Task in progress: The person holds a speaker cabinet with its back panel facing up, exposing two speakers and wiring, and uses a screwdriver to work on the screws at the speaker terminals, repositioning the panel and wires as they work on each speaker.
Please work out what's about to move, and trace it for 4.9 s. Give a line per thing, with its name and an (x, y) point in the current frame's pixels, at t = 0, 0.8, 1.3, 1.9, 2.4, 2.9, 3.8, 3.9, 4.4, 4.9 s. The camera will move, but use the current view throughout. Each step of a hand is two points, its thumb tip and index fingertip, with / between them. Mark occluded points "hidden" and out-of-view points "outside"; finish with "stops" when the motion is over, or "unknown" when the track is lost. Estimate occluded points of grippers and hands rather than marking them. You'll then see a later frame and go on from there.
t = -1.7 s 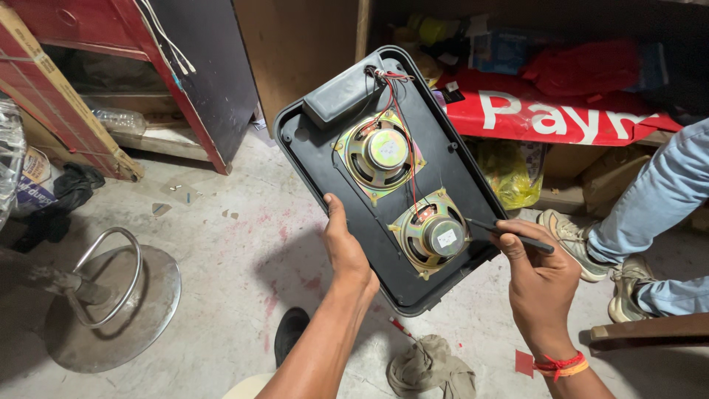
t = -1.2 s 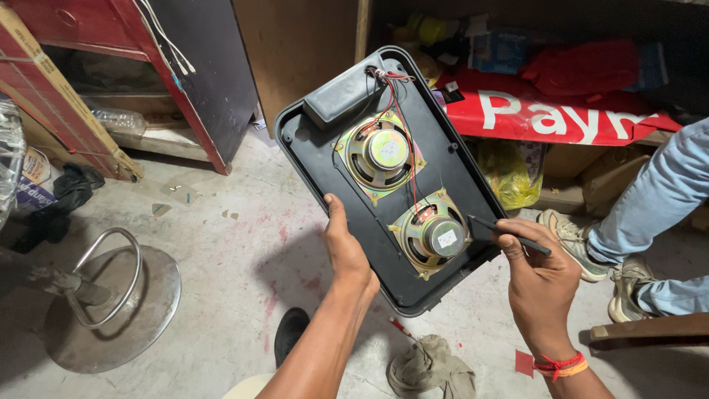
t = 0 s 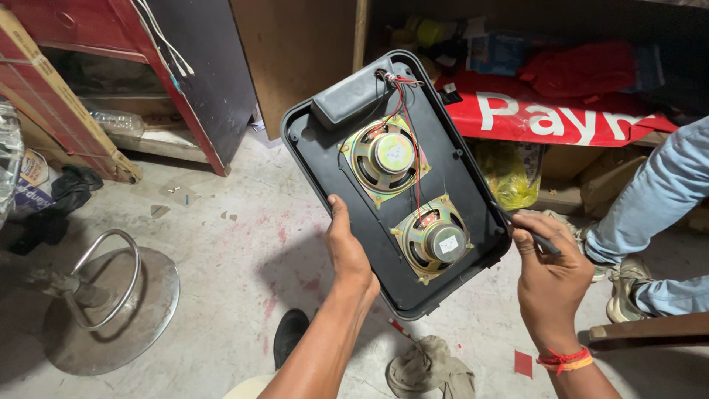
black speaker cabinet panel with two speakers: (399, 188) (398, 188) (398, 188) (387, 179) (380, 176) (389, 185) (406, 198) stops
slim dark screwdriver: (530, 232) (506, 236) (522, 231) (537, 228) (529, 232) (496, 238) (502, 239) stops
left hand: (333, 195)/(365, 187) (331, 195)/(365, 187) (332, 195)/(364, 188) (322, 190)/(356, 182) (316, 189)/(354, 180) (323, 193)/(357, 187) (342, 200)/(376, 199) stops
right hand: (513, 229)/(516, 219) (494, 238)/(496, 225) (509, 231)/(514, 219) (524, 225)/(528, 214) (523, 229)/(522, 223) (488, 242)/(488, 231) (493, 241)/(493, 231) stops

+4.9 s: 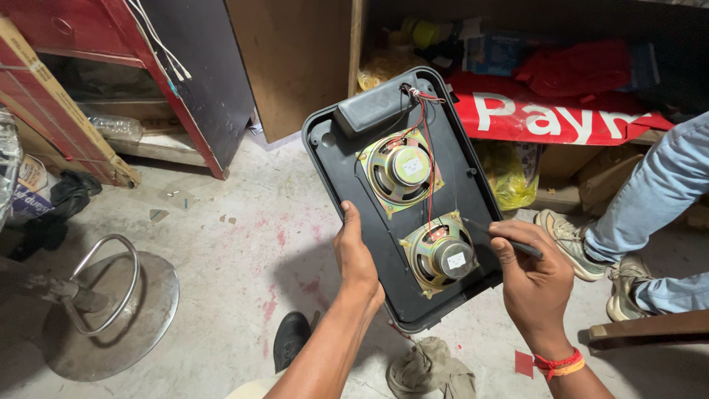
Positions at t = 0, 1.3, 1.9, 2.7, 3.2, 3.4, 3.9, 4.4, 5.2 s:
black speaker cabinet panel with two speakers: (410, 202) (419, 210) (421, 210) (427, 215) (427, 215) (427, 214) (427, 217) (421, 212) (422, 211)
slim dark screwdriver: (503, 237) (498, 226) (521, 221) (513, 223) (515, 223) (520, 223) (513, 225) (495, 234) (494, 233)
left hand: (346, 201)/(381, 201) (353, 204)/(385, 205) (354, 204)/(387, 207) (362, 205)/(392, 208) (363, 205)/(393, 210) (363, 205)/(391, 208) (363, 207)/(391, 210) (357, 204)/(386, 205) (359, 204)/(388, 204)
right hand: (494, 240)/(497, 231) (516, 226)/(498, 223) (532, 223)/(522, 214) (529, 225)/(513, 218) (521, 224)/(514, 215) (523, 225)/(518, 215) (508, 230)/(506, 216) (484, 239)/(489, 224) (483, 241)/(486, 222)

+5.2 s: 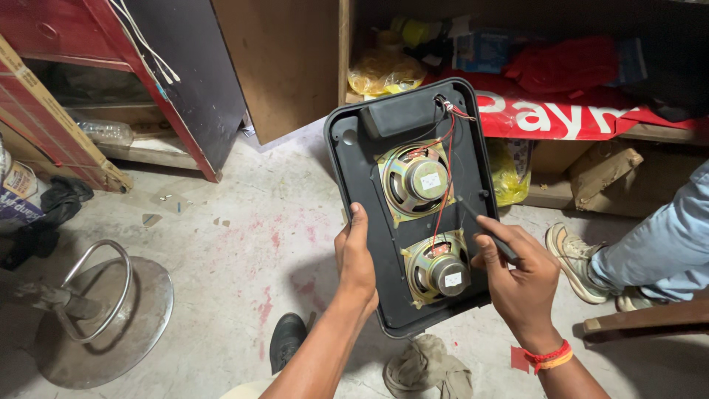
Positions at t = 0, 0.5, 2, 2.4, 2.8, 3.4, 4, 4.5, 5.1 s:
slim dark screwdriver: (490, 229) (505, 223) (504, 227) (499, 225) (509, 221) (498, 224) (505, 225) (507, 228) (511, 231)
right hand: (479, 238)/(482, 219) (504, 229)/(501, 216) (502, 229)/(496, 220) (506, 226)/(493, 220) (527, 219)/(506, 215) (521, 219)/(495, 220) (530, 217)/(503, 221) (536, 216)/(509, 225) (538, 218)/(514, 226)

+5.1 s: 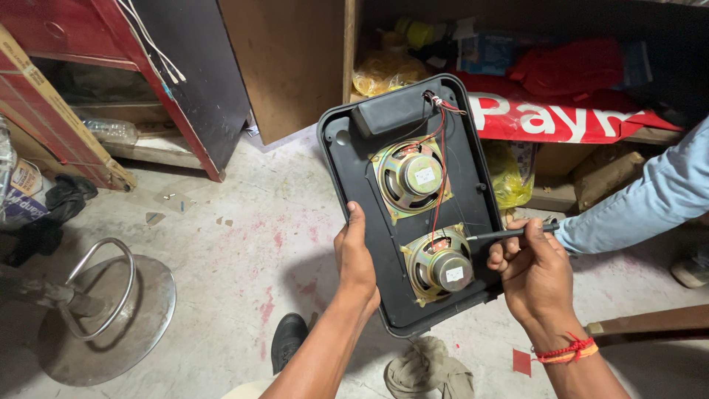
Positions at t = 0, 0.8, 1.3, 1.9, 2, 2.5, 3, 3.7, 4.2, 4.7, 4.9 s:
black speaker cabinet panel with two speakers: (415, 207) (400, 200) (385, 195) (393, 195) (401, 200) (436, 223) (428, 222) (429, 217) (432, 220) (425, 214) (435, 220)
slim dark screwdriver: (513, 233) (527, 236) (542, 244) (553, 218) (540, 213) (533, 217) (509, 229) (521, 216) (517, 219) (546, 217) (520, 227)
left hand: (352, 201)/(385, 206) (338, 198)/(369, 197) (326, 197)/(356, 193) (331, 195)/(363, 192) (340, 197)/(371, 199) (373, 214)/(398, 213) (369, 213)/(395, 216) (366, 210)/(394, 211) (370, 211)/(396, 213) (362, 207)/(390, 208) (373, 211)/(399, 212)
right hand: (540, 220)/(516, 228) (554, 219)/(532, 234) (561, 219)/(547, 242) (560, 217)/(544, 207) (508, 223)/(516, 218) (495, 221)/(508, 222) (481, 239)/(491, 236) (491, 233)/(501, 228) (493, 238)/(497, 231) (508, 227)/(521, 220) (491, 236)/(498, 228)

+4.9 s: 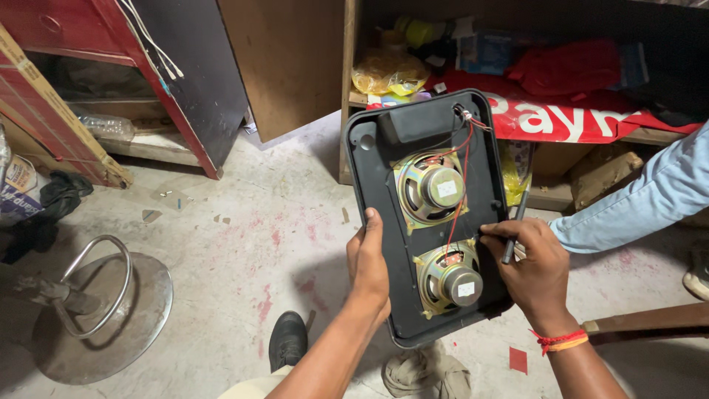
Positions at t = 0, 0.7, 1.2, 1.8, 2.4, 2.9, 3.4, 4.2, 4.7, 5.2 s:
black speaker cabinet panel with two speakers: (432, 219) (434, 222) (423, 217) (419, 214) (385, 195) (386, 194) (383, 195) (390, 200) stops
slim dark screwdriver: (516, 226) (549, 206) (581, 231) (585, 232) (525, 224) (505, 231) (513, 222) (483, 250) (487, 235) (483, 241)
left hand: (370, 209)/(396, 211) (373, 211)/(398, 213) (362, 208)/(386, 208) (358, 206)/(384, 206) (324, 195)/(358, 192) (325, 193)/(355, 191) (323, 195)/(354, 192) (329, 197)/(357, 196) (332, 197)/(361, 196) (331, 195)/(362, 193)
right hand: (487, 235)/(494, 227) (513, 222)/(526, 214) (551, 219)/(578, 215) (554, 222)/(578, 216) (497, 239)/(509, 235) (481, 249)/(491, 239) (482, 241)/(496, 233) (464, 255)/(471, 242) (468, 255)/(472, 242) (469, 252)/(471, 235)

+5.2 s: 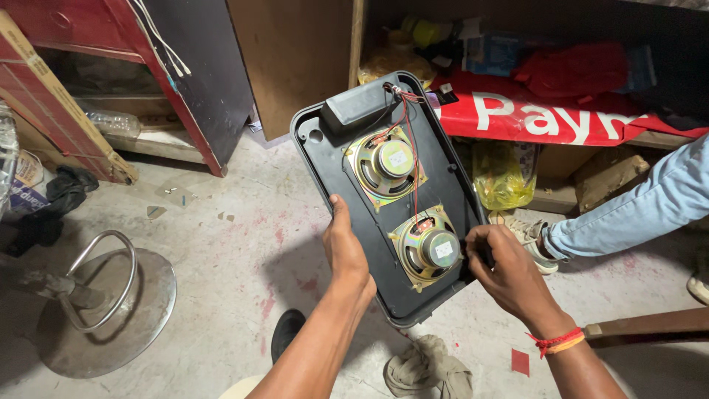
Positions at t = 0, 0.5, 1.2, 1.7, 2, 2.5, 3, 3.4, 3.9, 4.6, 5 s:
black speaker cabinet panel with two speakers: (393, 199) (396, 201) (391, 201) (390, 199) (389, 199) (377, 193) (380, 196) (412, 218) (434, 253) (450, 260) (452, 263)
slim dark screwdriver: (485, 244) (491, 244) (482, 241) (501, 220) (496, 220) (564, 229) (573, 232) (535, 218) (526, 218) (545, 213) (551, 213)
left hand: (333, 195)/(364, 194) (335, 195)/(364, 197) (332, 195)/(362, 195) (330, 196)/(359, 196) (329, 195)/(357, 195) (317, 191)/(345, 191) (319, 191)/(352, 189) (346, 201)/(380, 207) (375, 224)/(397, 229) (388, 233)/(407, 252) (392, 233)/(409, 255)
right hand: (470, 255)/(473, 238) (468, 257)/(473, 244) (466, 260)/(470, 244) (480, 242)/(486, 233) (477, 243)/(481, 235) (536, 221)/(541, 217) (535, 216)/(549, 218) (497, 227)/(511, 227) (496, 228)/(506, 227) (514, 226)/(523, 224) (512, 222)/(529, 218)

